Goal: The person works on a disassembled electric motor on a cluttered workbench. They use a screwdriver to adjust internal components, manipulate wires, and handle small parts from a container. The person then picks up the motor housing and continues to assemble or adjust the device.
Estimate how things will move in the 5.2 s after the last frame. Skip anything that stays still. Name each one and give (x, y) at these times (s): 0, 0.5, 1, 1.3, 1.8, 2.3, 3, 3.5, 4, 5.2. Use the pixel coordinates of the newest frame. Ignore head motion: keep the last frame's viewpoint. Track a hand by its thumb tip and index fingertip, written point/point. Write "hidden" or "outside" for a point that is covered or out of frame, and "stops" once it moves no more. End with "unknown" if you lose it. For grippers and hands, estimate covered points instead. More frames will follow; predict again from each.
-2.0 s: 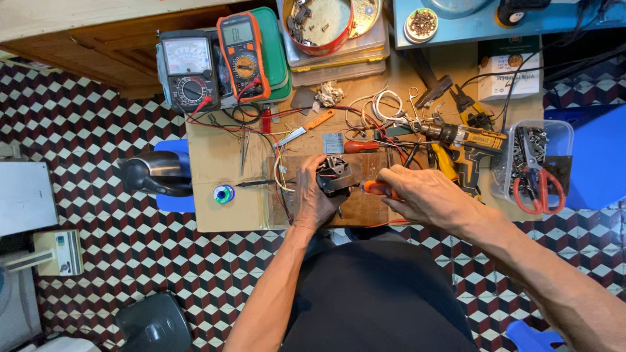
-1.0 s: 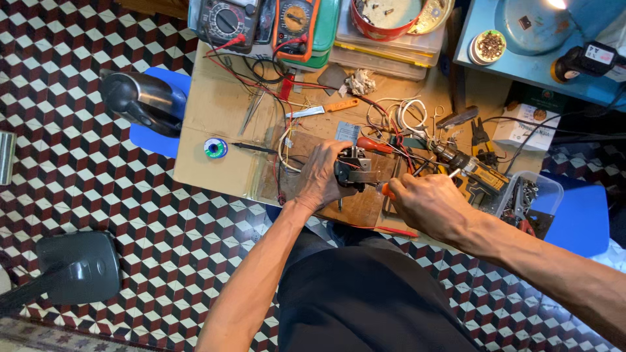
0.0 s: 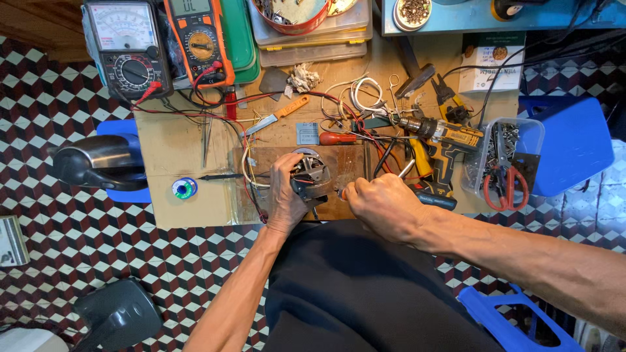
electric fan motor with wires: (310, 180) (307, 176) (304, 170) (297, 169) (292, 164) (300, 159) (302, 162) (296, 159) (301, 172) (293, 187)
orange-handled screwdriver: (343, 194) (335, 188) (381, 138) (382, 114) (373, 95) stops
left hand: (328, 195)/(299, 155) (322, 189)/(298, 153) (326, 188)/(284, 138) (283, 206)/(259, 194) (278, 191)/(274, 180) (288, 189)/(283, 176) (310, 188)/(279, 135) (300, 178)/(259, 133) (285, 159)/(311, 131) (301, 207)/(301, 147)
right hand: (364, 208)/(362, 192) (353, 201)/(356, 194) (387, 155)/(390, 142) (360, 154)/(360, 132) (275, 190)/(309, 141) (283, 169)/(314, 144) (289, 177)/(319, 133) (293, 181)/(313, 133) (296, 197)/(307, 159) (294, 204)/(306, 186)

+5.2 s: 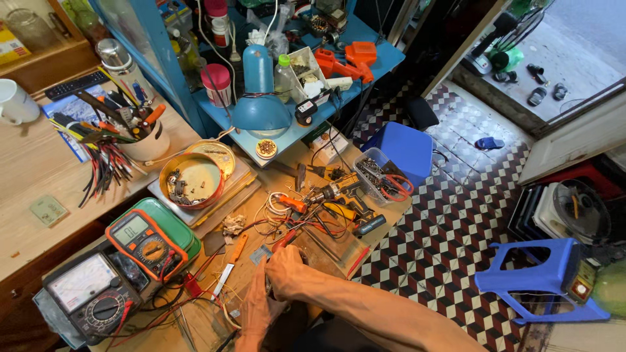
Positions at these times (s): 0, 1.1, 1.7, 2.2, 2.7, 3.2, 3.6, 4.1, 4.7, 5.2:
electric fan motor with wires: (275, 285) (274, 274) (267, 261) (264, 265) (265, 258) (266, 257) (256, 260) (258, 258) stops
left hand: (291, 292)/(260, 251) (268, 306)/(266, 311) (272, 298)/(257, 302) (276, 298)/(275, 306) (259, 289)/(262, 277) (290, 238)/(286, 228) (278, 245)/(266, 242) (267, 263)/(266, 253) (267, 269)/(271, 256) (258, 274)/(269, 264)
right hand: (285, 294)/(283, 276) (267, 270)/(261, 252) (283, 232)/(276, 226) (317, 240)/(311, 240) (307, 284)/(279, 265) (329, 221)/(322, 229) (307, 209)/(301, 210) (302, 207)/(292, 203) (282, 251)/(275, 245) (286, 251)/(277, 249)

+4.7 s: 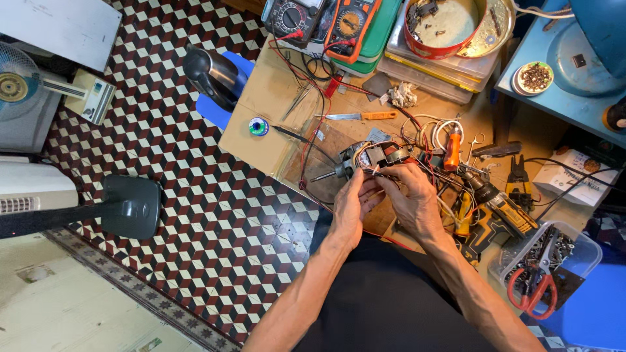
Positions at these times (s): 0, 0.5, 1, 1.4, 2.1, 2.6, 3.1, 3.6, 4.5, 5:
left hand: (358, 172)/(375, 172) (350, 165)/(366, 172) (360, 160)/(350, 154) (319, 149)/(320, 149) (317, 168)/(322, 195) (326, 176)/(324, 178) (324, 185)/(313, 168) (319, 170)/(324, 187) (325, 176)/(326, 177) (315, 167)/(324, 190)

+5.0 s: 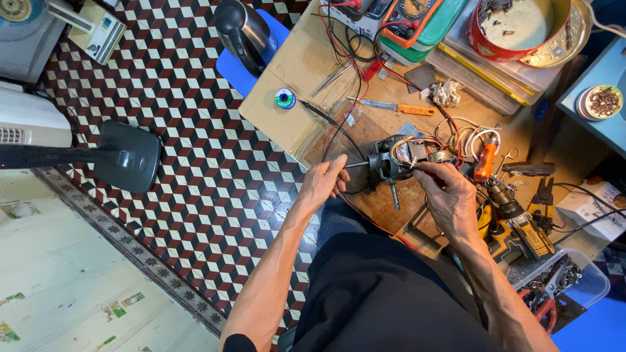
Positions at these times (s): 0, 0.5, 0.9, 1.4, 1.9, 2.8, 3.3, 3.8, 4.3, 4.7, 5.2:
left hand: (342, 156)/(345, 180) (352, 184)/(345, 159) (350, 176)/(342, 156) (343, 159)/(347, 173) (347, 168)/(347, 164) (344, 162)/(345, 173) (337, 160)/(343, 167) (342, 166)/(344, 170) (343, 165)/(345, 169) (343, 164)/(345, 168) (342, 159)/(343, 172)
right hand: (417, 175)/(416, 167) (417, 175)/(417, 166) (417, 174)/(417, 166) (417, 176)/(417, 167) (417, 175)/(416, 167) (417, 176)/(417, 167) (400, 180)/(411, 154) (399, 177)/(408, 156) stops

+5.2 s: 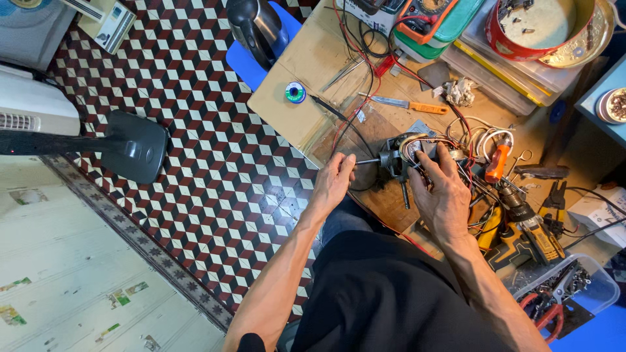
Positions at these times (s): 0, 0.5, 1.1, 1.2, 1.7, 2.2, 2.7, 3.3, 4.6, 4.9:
electric fan motor with wires: (408, 156) (408, 156) (407, 157) (407, 157) (408, 157) (411, 160) (412, 167) (409, 173) (416, 169) (448, 182)
left hand: (352, 156)/(352, 170) (357, 152)/(354, 176) (365, 183)/(356, 156) (365, 182)/(356, 155) (366, 168)/(360, 166) (364, 170)/(362, 163) (361, 178)/(355, 163) (370, 213)/(385, 198) (339, 163)/(341, 153) (339, 163)/(337, 153)
right hand: (410, 173)/(419, 152) (411, 174)/(421, 153) (411, 174)/(420, 153) (410, 174)/(420, 153) (410, 175)/(419, 154) (407, 179)/(417, 158) (406, 184)/(416, 164) (422, 227)/(457, 213) (403, 188)/(435, 147) (427, 195)/(482, 168)

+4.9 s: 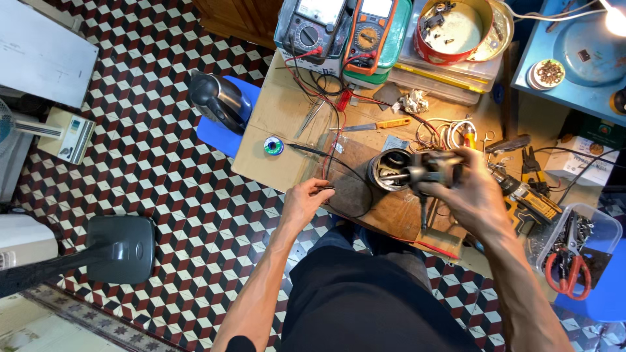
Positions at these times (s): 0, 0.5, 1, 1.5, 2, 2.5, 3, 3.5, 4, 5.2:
electric fan motor with wires: (434, 173) (484, 231) (474, 251) (462, 236) (457, 213) (480, 223) (471, 221) (423, 176) (391, 161) (402, 183)
left hand: (332, 190)/(326, 182) (381, 182)/(384, 167) (382, 186)/(387, 185) (376, 195)/(387, 182) (400, 200)/(398, 186) (392, 215)/(418, 207) (387, 180)/(389, 180) (371, 193)/(381, 175) (331, 184)/(320, 164) (438, 59)/(427, 73)
right hand: (421, 191)/(456, 152) (483, 241)/(512, 227) (472, 260)/(501, 249) (459, 242)/(489, 233) (453, 219)/(484, 208) (481, 228)/(505, 222) (474, 228)/(499, 221) (412, 182)/(452, 159) (380, 176)/(411, 133) (494, 62)/(493, 67)

